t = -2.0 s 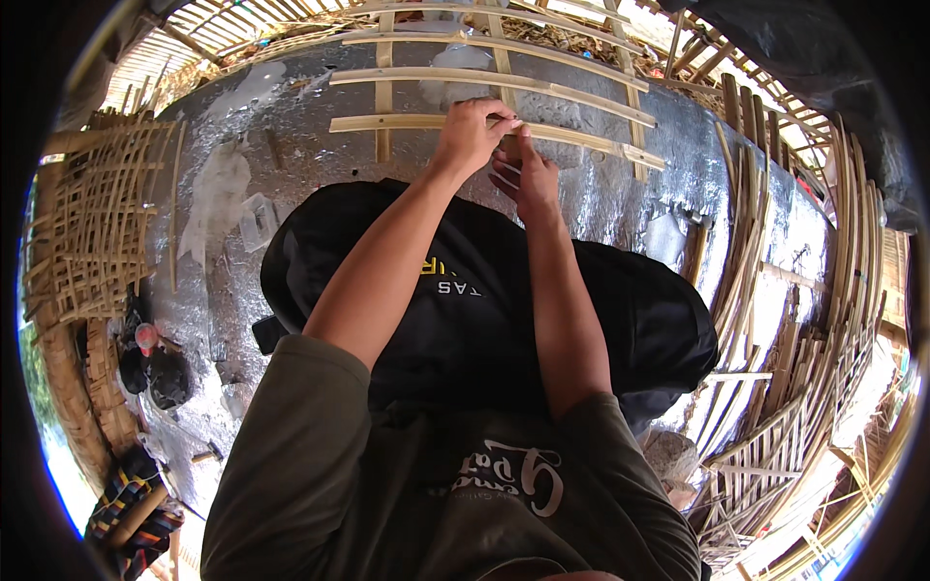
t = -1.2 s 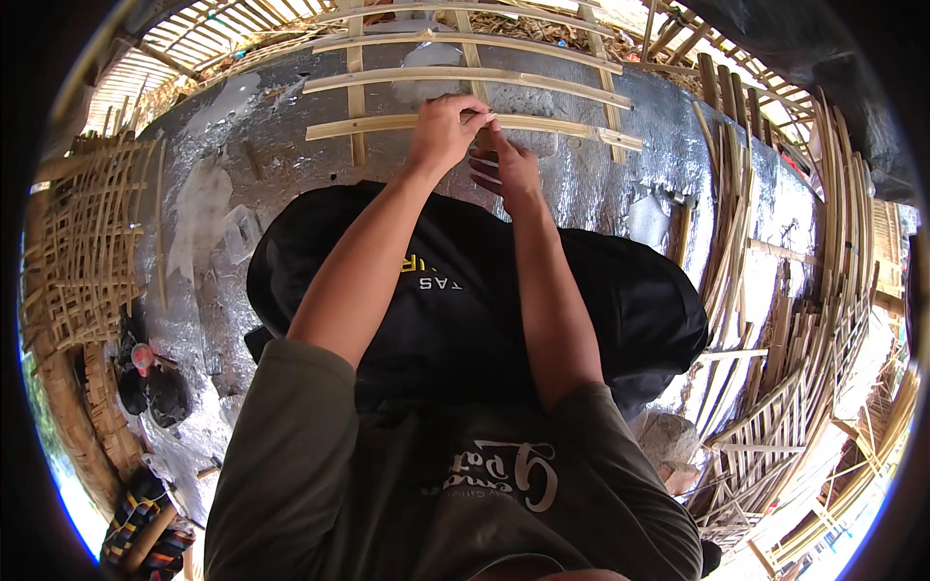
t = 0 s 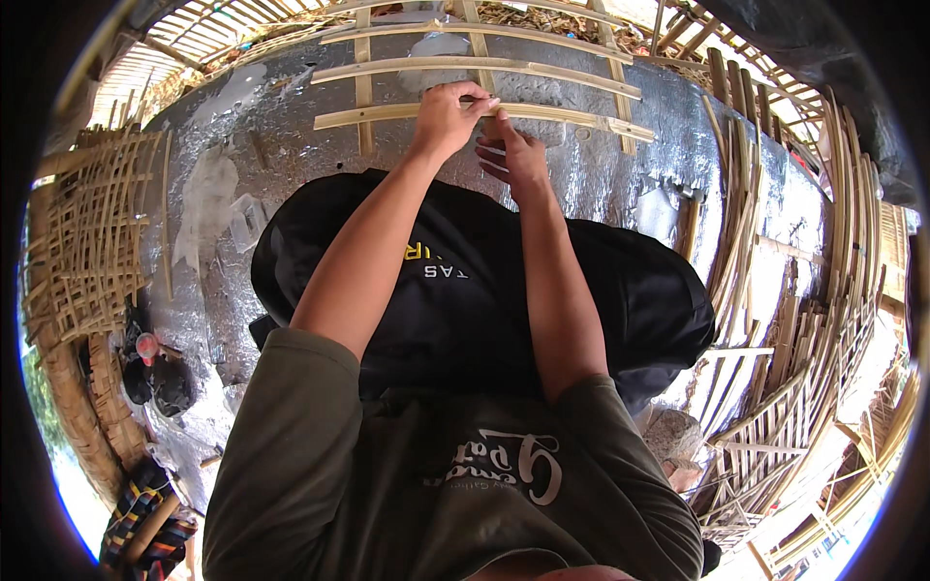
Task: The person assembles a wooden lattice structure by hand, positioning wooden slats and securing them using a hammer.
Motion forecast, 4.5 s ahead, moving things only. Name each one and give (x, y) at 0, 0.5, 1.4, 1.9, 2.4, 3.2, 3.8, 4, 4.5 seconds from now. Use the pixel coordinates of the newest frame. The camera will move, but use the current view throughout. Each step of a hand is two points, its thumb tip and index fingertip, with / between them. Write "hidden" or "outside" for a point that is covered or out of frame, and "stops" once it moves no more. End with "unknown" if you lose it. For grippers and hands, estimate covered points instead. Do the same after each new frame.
wooden-handled hammer: (690, 225) (690, 225) (690, 225) (690, 225) (690, 225) (726, 192) (531, 25) (506, 23) (500, 41)
right hand: (503, 113)/(488, 133) (504, 112)/(491, 132) (507, 112)/(493, 130) (650, 143)/(652, 140) (684, 257)/(697, 255) (718, 214)/(729, 225) (560, 53)/(581, 54) (524, 49)/(548, 49) (517, 73)/(536, 57)

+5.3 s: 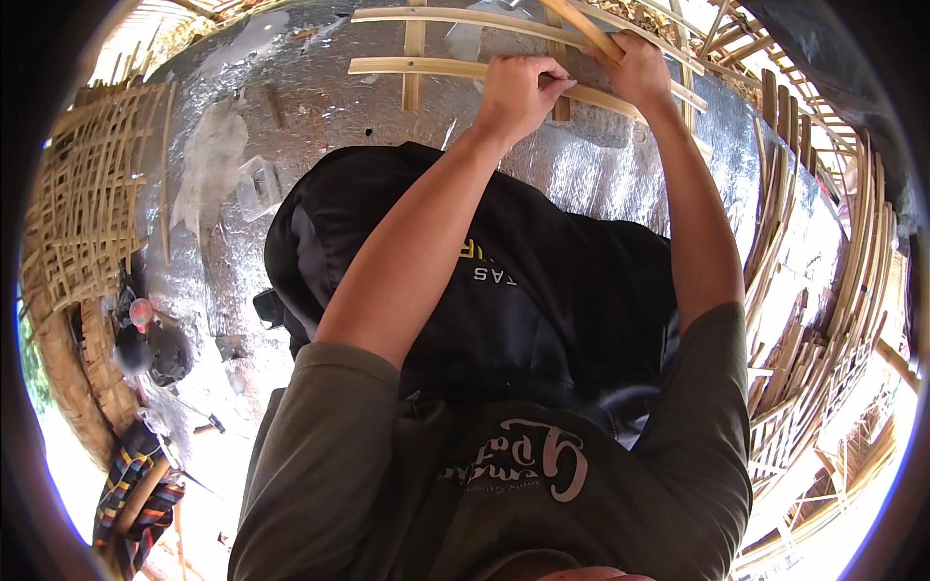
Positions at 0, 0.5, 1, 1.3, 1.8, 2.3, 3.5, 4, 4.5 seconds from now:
wooden-handled hammer: (587, 28) (592, 36) (592, 39) (584, 37) (588, 38) (615, 28) (634, 92) (663, 97) (623, 107)
right hand: (587, 53)/(605, 43) (582, 51)/(601, 40) (583, 52)/(601, 40) (579, 54)/(596, 40) (583, 52)/(603, 39) (592, 41)/(611, 30) (657, 128)/(663, 107) (665, 127)/(667, 128) (644, 136)/(649, 137)

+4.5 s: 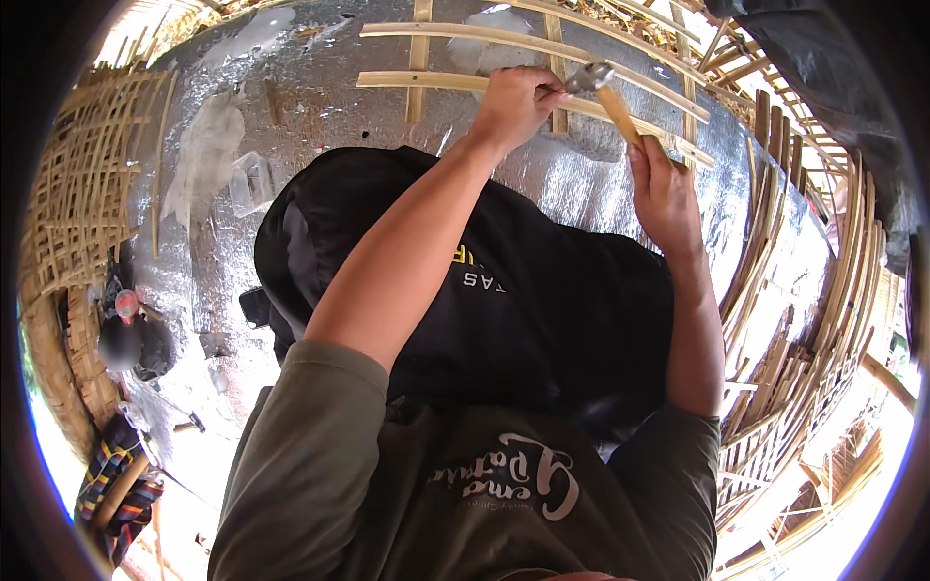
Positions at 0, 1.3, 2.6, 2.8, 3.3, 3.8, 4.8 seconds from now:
wooden-handled hammer: (620, 118) (619, 116) (618, 117) (613, 119) (613, 121) (672, 121) (688, 128)
bamboo slat lattice frame: (552, 16) (552, 16) (552, 16) (552, 16) (552, 16) (552, 16) (580, 30)
right hand: (637, 149)/(642, 151) (632, 152)/(637, 156) (633, 143)/(638, 156) (624, 148)/(632, 159) (624, 149)/(631, 158) (667, 139)/(663, 159) (658, 129)/(675, 155)

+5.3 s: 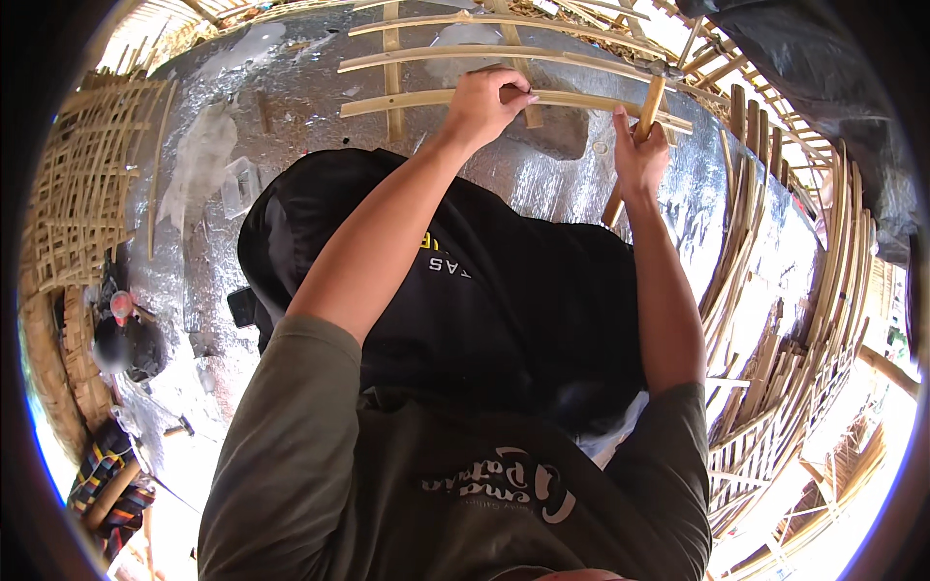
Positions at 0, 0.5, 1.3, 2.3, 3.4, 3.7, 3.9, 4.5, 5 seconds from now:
wooden-handled hammer: (648, 116) (644, 115) (638, 121) (643, 121) (601, 97) (597, 106) (607, 96) (600, 114) (586, 118)
bamboo slat lattice frame: (507, 25) (509, 22) (505, 19) (495, 22) (479, 28) (484, 29) (483, 31) (483, 36) (496, 44)
left hand: (534, 98)/(524, 89) (534, 101)/(528, 92) (532, 105)/(477, 81) (521, 108)/(465, 112) (520, 112)/(456, 98) (518, 114)/(466, 94) stops
right hand: (613, 110)/(632, 137) (612, 109)/(629, 138) (609, 116)/(625, 141) (613, 115)/(630, 143) (608, 126)/(618, 133) (607, 135)/(618, 134) (605, 131)/(613, 130) (612, 137)/(617, 145) (595, 143)/(604, 149)

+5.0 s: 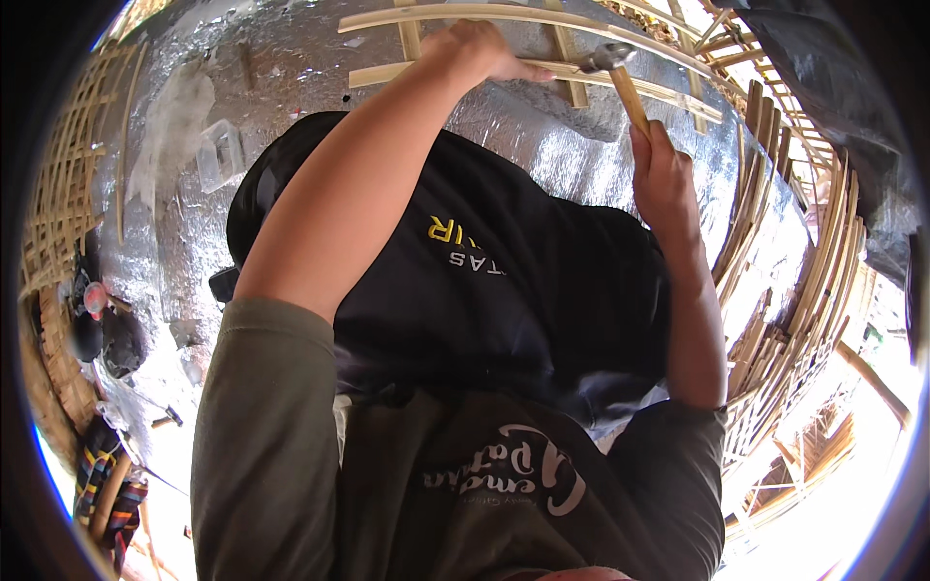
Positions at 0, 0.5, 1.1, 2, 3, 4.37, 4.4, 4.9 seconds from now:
wooden-handled hammer: (631, 102) (631, 103) (648, 85) (628, 98) (673, 96) (649, 86) (672, 83) (623, 101)
left hand: (549, 85)/(482, 49) (541, 80)/(482, 22) (537, 79)/(473, 20) (541, 83)/(471, 23) (546, 81)/(475, 26) (546, 77)/(474, 12) (545, 76)/(474, 12) (547, 81)/(478, 20)
right hand: (639, 130)/(645, 138) (644, 129)/(655, 138) (645, 120)/(650, 130) (632, 131)/(643, 137) (663, 128)/(662, 140) (652, 120)/(651, 133) (665, 117)/(659, 131) (627, 129)/(634, 139)

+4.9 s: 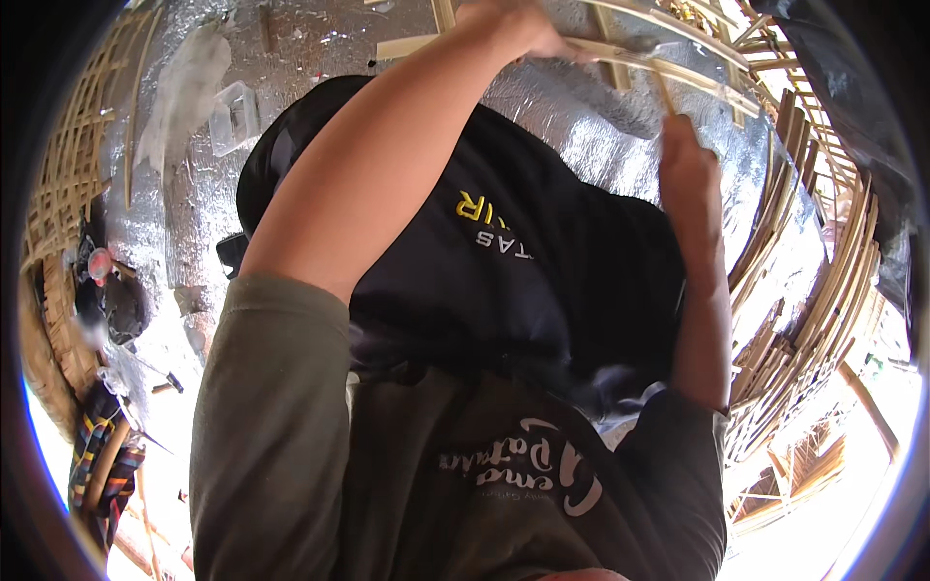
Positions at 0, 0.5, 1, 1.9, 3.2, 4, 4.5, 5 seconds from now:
wooden-handled hammer: (666, 96) (716, 83) (686, 81) (749, 192) (730, 134) (674, 134) (674, 128) (678, 137)
bamboo slat lattice frame: (599, 6) (594, 8) (598, 6) outside outside outside outside outside
left hand: (588, 66)/outside (584, 58)/(504, 5) (588, 61)/outside (576, 64)/(508, 20) (591, 57)/(514, 33) (597, 50)/(525, 18) (611, 32)/(525, 17) (657, 0)/outside
right hand: (668, 124)/(673, 136) (684, 114)/(685, 124) (681, 115)/(685, 125) (776, 173)/(754, 175) (722, 159)/(716, 168) (677, 160)/(682, 166) (679, 157)/(684, 170) (682, 161)/(680, 175)

